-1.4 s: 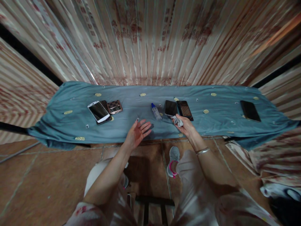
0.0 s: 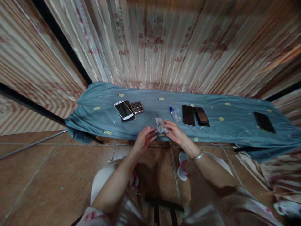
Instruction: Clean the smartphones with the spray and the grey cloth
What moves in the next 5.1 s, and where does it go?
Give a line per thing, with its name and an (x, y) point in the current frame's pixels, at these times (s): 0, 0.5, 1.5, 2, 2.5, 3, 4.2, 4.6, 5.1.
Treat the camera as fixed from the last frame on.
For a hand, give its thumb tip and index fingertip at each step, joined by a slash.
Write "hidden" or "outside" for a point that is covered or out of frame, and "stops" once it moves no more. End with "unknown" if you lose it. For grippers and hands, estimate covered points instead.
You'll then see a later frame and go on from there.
grey cloth: (161, 126) (151, 125) (158, 116) (148, 131) (152, 130) (147, 125) stops
clear spray bottle with blue cap: (174, 115) (174, 115) (174, 115) (174, 115) (174, 115) (169, 116) (158, 124) stops
left hand: (151, 127)/(152, 127) (151, 129)/(146, 125) (145, 124)/(153, 130) (148, 129)/(149, 125) (151, 130)/(151, 126) (144, 125)/(146, 122) stops
right hand: (161, 125)/(160, 121) (149, 124)/(149, 121) (160, 116)/(159, 115) (153, 136)/(150, 137) (166, 117)/(165, 113) (166, 113)/(165, 113) (155, 126)/(150, 117) (154, 126)/(150, 121) (153, 126)/(149, 121)

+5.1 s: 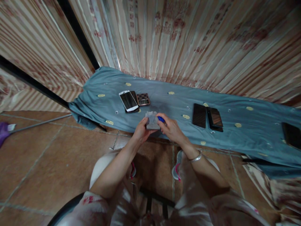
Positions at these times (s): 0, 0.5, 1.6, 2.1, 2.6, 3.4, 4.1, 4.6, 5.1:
grey cloth: (152, 121) (152, 120) (158, 118) (162, 116) (160, 116) (168, 113) (167, 115) stops
clear spray bottle with blue cap: (163, 122) (176, 110) (186, 114) stops
white smartphone: (128, 100) (128, 100) (128, 101) (128, 99) (136, 105) (154, 119) (156, 121) (153, 122) (155, 122)
left hand: (148, 118)/(152, 114) (146, 117)/(150, 114) (137, 112)/(120, 100) (137, 107)/(120, 94) unknown
right hand: (158, 123)/(154, 116) (176, 114)/(178, 104) (163, 116)/(163, 116) (167, 114)/(165, 114) (166, 114)/(164, 113) (171, 111)/(171, 111) (167, 113)/(168, 113) stops

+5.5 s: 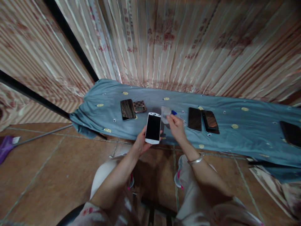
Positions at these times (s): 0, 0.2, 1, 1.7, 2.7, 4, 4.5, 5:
grey cloth: (166, 114) (153, 118) (153, 120) (156, 121) (157, 118) (160, 118) (161, 118) (163, 119)
white smartphone: (153, 128) (153, 129) (152, 130) (153, 131) (156, 133) (157, 134) (156, 133) (154, 130)
left hand: (147, 126)/(157, 125) (147, 126)/(155, 126) (148, 127)/(156, 126) (148, 127)/(155, 127) (152, 129)/(158, 128) (154, 129)/(161, 132) (152, 128)/(160, 131) (149, 126)/(156, 128)
right hand: (166, 116)/(163, 120) (157, 124)/(152, 121) (156, 125)/(152, 126) (157, 125)/(152, 122) (158, 124)/(153, 120) (162, 120)/(158, 118) (163, 120)/(159, 118) (163, 120)/(161, 119)

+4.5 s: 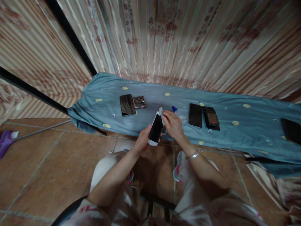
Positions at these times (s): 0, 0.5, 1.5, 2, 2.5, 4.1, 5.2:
grey cloth: (161, 114) (163, 115) (158, 122) (157, 123) (158, 123) (156, 126) (160, 119)
white smartphone: (156, 129) (154, 126) (151, 121) (150, 120) (150, 121) (149, 119) (152, 122)
left hand: (152, 124)/(160, 127) (149, 122)/(156, 124) (145, 117)/(153, 122) (144, 117)/(151, 121) (144, 117)/(151, 121) (141, 116)/(149, 118) (141, 114)/(157, 119)
right hand: (163, 116)/(160, 114) (163, 116)/(161, 115) (156, 119)/(157, 120) (155, 120)/(157, 122) (155, 120)/(157, 121) (154, 123)/(156, 124) (162, 121)/(158, 118)

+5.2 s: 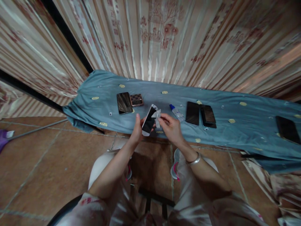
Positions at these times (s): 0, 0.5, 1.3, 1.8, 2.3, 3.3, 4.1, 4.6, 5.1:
grey cloth: (157, 117) (156, 120) (160, 113) (162, 115) (164, 115) (157, 120) (149, 130) (147, 131) hidden
white smartphone: (150, 120) (152, 119) (155, 127) (155, 127) (153, 124) (149, 120) (142, 114) (144, 113) (145, 114)
left hand: (138, 112)/(154, 117) (141, 115)/(150, 119) (150, 119)/(159, 125) (153, 121)/(158, 127) (150, 118)/(156, 122) (143, 116)/(150, 117) (136, 110)/(146, 112) (141, 111)/(141, 105) (145, 114)/(139, 106)
right hand: (158, 119)/(155, 116) (149, 130)/(140, 126) (162, 115)/(157, 111) (162, 115)/(160, 113) (164, 113)/(162, 112) (155, 118)/(157, 119) (148, 126)/(149, 128) (149, 125)/(149, 126) unknown

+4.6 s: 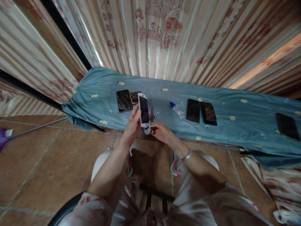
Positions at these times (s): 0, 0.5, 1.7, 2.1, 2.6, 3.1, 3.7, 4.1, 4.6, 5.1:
grey cloth: (148, 129) hidden (145, 123) (147, 122) (146, 123) (152, 115) (145, 122) (155, 112) (145, 123) (151, 119)
white smartphone: (144, 110) (146, 112) (149, 112) (146, 112) (150, 114) (150, 118) (153, 116) (155, 124) (151, 115) (149, 116)
left hand: (142, 109)/(141, 103) (145, 111)/(139, 103) (141, 112)/(152, 115) (139, 110)/(146, 113) (143, 114)/(150, 118) (144, 116)/(152, 115) (141, 113)/(150, 119) (148, 116)/(160, 118) (140, 114)/(151, 117) (143, 113)/(150, 115)

